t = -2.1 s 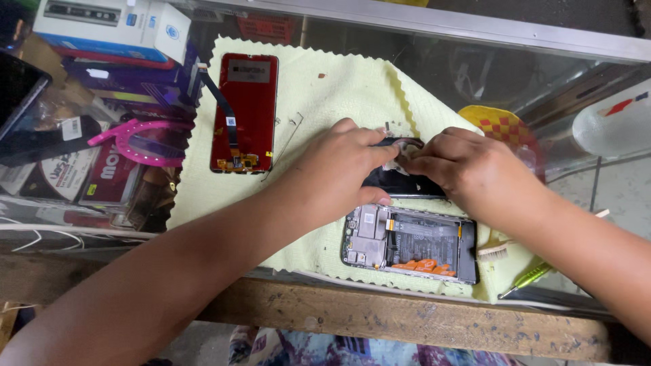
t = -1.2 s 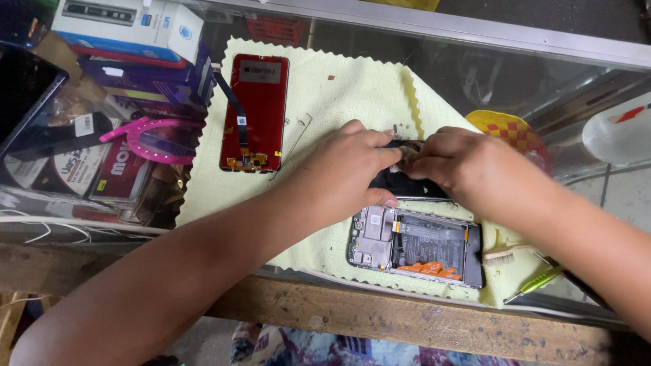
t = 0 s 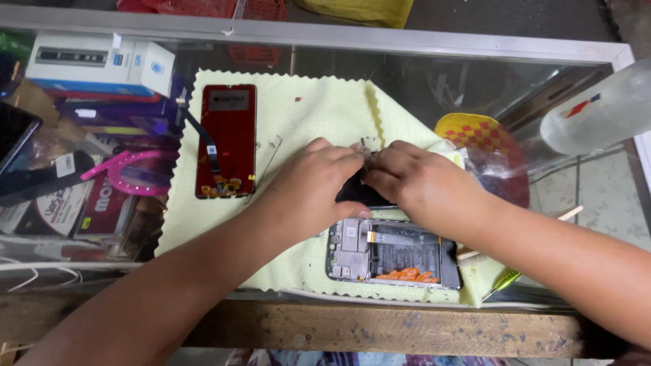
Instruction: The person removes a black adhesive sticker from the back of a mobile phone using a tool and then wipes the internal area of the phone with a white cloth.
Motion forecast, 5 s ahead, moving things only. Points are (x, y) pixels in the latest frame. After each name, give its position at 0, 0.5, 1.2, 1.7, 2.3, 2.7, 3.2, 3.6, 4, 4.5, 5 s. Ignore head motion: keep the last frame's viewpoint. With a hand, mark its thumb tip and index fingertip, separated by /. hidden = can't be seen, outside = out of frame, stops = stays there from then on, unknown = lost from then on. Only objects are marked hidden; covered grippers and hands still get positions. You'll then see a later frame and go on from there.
left hand: (362, 219)/(363, 161) (363, 221)/(360, 166) (360, 224)/(354, 167) (363, 222)/(355, 171) (362, 220)/(351, 172) (361, 220)/(352, 175) (362, 219)/(356, 168) (362, 222)/(359, 163) (362, 221)/(354, 176) (363, 222)/(358, 160) (361, 222)/(358, 161)
right hand: (393, 196)/(373, 177) (390, 191)/(370, 176) (389, 192)/(366, 178) (385, 193)/(362, 180) (381, 193)/(360, 174) (370, 190)/(355, 178) (381, 187)/(363, 177) (397, 197)/(362, 183) (383, 191)/(362, 181) stops

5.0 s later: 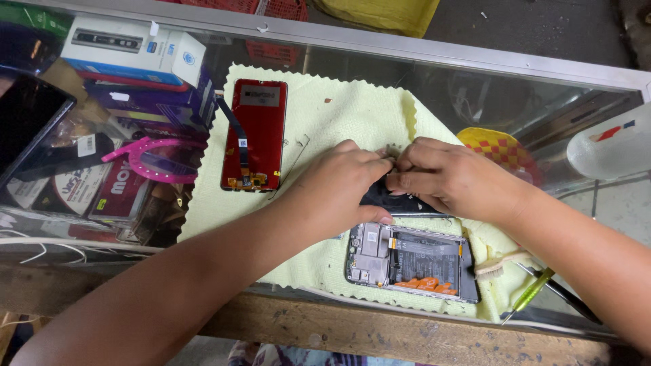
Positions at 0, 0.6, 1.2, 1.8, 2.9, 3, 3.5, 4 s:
right hand: (413, 197)/(392, 188) (414, 203)/(395, 192) (428, 203)/(398, 191) (422, 198)/(399, 178) (431, 198)/(419, 186) (431, 200)/(420, 186) (452, 194)/(432, 184) (460, 210)/(426, 185)

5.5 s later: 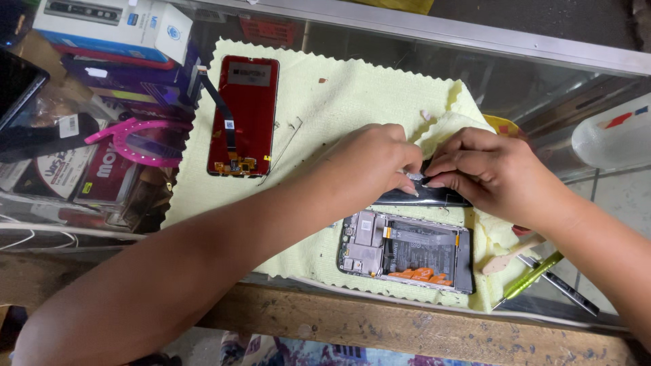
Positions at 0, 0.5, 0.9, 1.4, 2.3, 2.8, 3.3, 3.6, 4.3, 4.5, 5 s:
black phone back cover: (405, 187) (404, 187) (402, 185) (402, 181) (403, 177) (403, 177) (403, 179) (404, 177) (411, 165) (418, 164) (412, 157)
clear adhesive film with sticker: (416, 177) (415, 173) (416, 171) (410, 167) (412, 164) (412, 164) (404, 166) (414, 162) (426, 157) (431, 153) (436, 150)
left hand: (410, 191)/(411, 173) (400, 161)/(398, 152) (416, 189)/(407, 163) (388, 138)/(387, 131) (369, 117)/(400, 94) (389, 201)/(385, 159) (388, 211)/(383, 144) (386, 212)/(386, 148) (377, 173)/(409, 149) (371, 170)/(407, 147) (362, 156)/(434, 143)
right hand: (437, 185)/(431, 174) (438, 180)/(443, 169) (445, 163)/(437, 157) (443, 163)/(436, 154) (459, 141)/(443, 125) (459, 139)/(444, 123) (434, 177)/(403, 162) (465, 173)/(461, 158) (465, 167)/(472, 161) (518, 131)/(529, 153) (498, 166)/(505, 173)

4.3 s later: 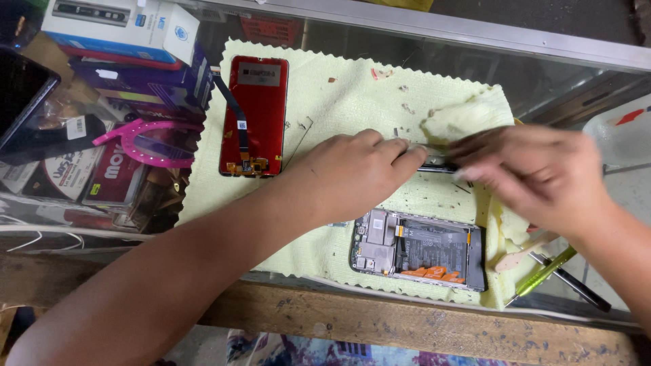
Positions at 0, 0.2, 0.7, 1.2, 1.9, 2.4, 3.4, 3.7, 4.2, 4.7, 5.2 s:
black phone back cover: (419, 163) (426, 161) (421, 154) (433, 156) (426, 163) (440, 177) (431, 173) (428, 162) (430, 177) (432, 184) (432, 187)
clear adhesive film with sticker: (435, 155) (439, 150) (445, 147) (456, 148) (439, 155) (434, 156) (425, 159) (422, 150) (447, 166) (447, 170) (455, 172)
left hand: (385, 171)/(417, 146) (378, 167)/(415, 144) (369, 154)/(443, 140) (369, 151)/(435, 138) (414, 149)/(422, 127) (440, 183)/(435, 172) (394, 129)/(388, 130) (381, 129)/(379, 76) (390, 172)/(420, 157) (399, 190)/(423, 171) (395, 189)/(423, 172)
right hand: (475, 164)/(481, 158) (528, 128)/(539, 150) (507, 164)/(514, 171) (489, 167)/(493, 155) (485, 177)/(481, 158) (468, 185)/(464, 169) (475, 193)/(464, 170) (490, 187)/(464, 164) (488, 197)/(466, 181) (467, 203)/(446, 187) (468, 204)/(459, 195)

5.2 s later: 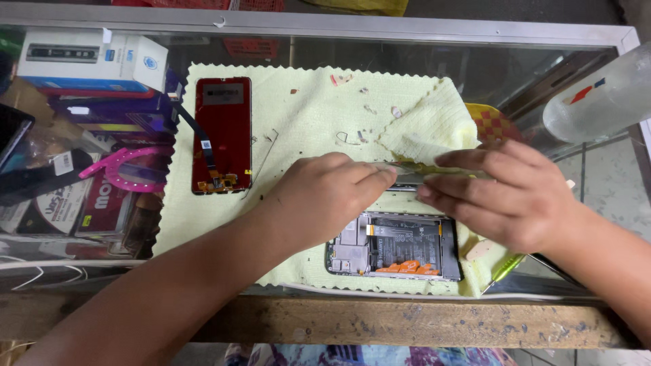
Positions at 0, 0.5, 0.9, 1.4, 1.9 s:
black phone back cover: (399, 185) (396, 171) (375, 99) (388, 94) (433, 125)
clear adhesive film with sticker: (417, 169) (435, 152) (558, 78) hidden hidden
left hand: (366, 191)/(390, 171) (373, 175)/(392, 160) (337, 98)/(346, 88) (346, 101)/(356, 81) (373, 156)/(388, 123)
right hand: (435, 198)/(424, 190) (443, 187)/(440, 163) (532, 117)/(521, 116) (471, 147)/(478, 139) (463, 157)/(449, 148)

